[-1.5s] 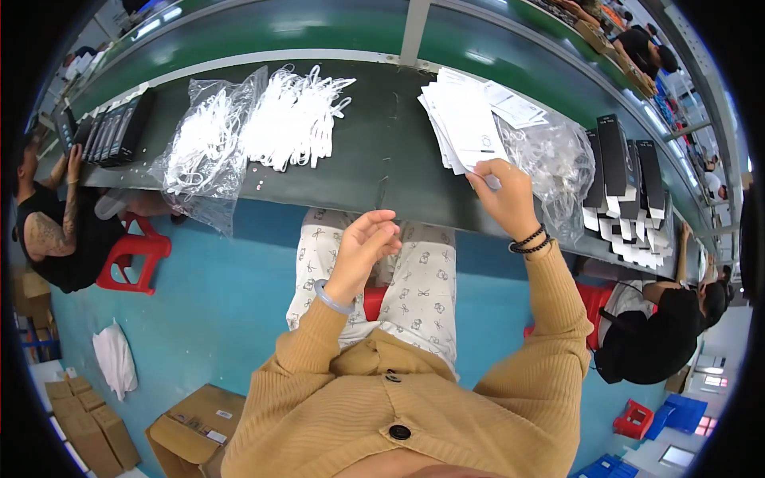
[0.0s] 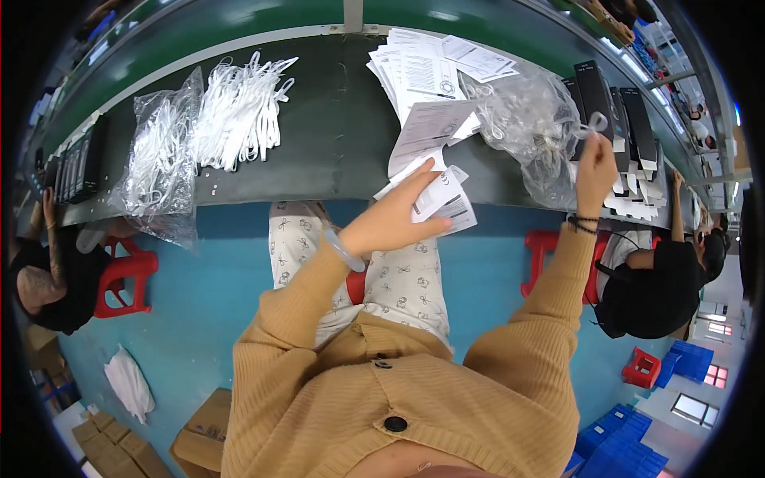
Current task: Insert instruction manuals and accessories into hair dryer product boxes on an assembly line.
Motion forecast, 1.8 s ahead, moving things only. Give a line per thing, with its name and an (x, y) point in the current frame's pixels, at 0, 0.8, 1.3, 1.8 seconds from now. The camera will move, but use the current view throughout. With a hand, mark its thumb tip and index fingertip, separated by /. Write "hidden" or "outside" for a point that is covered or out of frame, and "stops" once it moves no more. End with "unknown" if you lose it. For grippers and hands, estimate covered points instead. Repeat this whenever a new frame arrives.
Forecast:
white instruction manual: (428, 134) (327, 106) (238, 149) (332, 215)
white instruction manual: (428, 191) (352, 150) stops
white instruction manual: (454, 209) (361, 113) stops
coiled white cable: (592, 127) (397, 173) (380, 173) (332, 205)
left hand: (444, 224)/(435, 163) (337, 106)/(338, 92) (217, 139)/(244, 107) (299, 199)/(337, 173)
right hand: (590, 133)/(588, 133) (394, 192)/(393, 154) (371, 180)/(387, 162) (338, 226)/(340, 193)

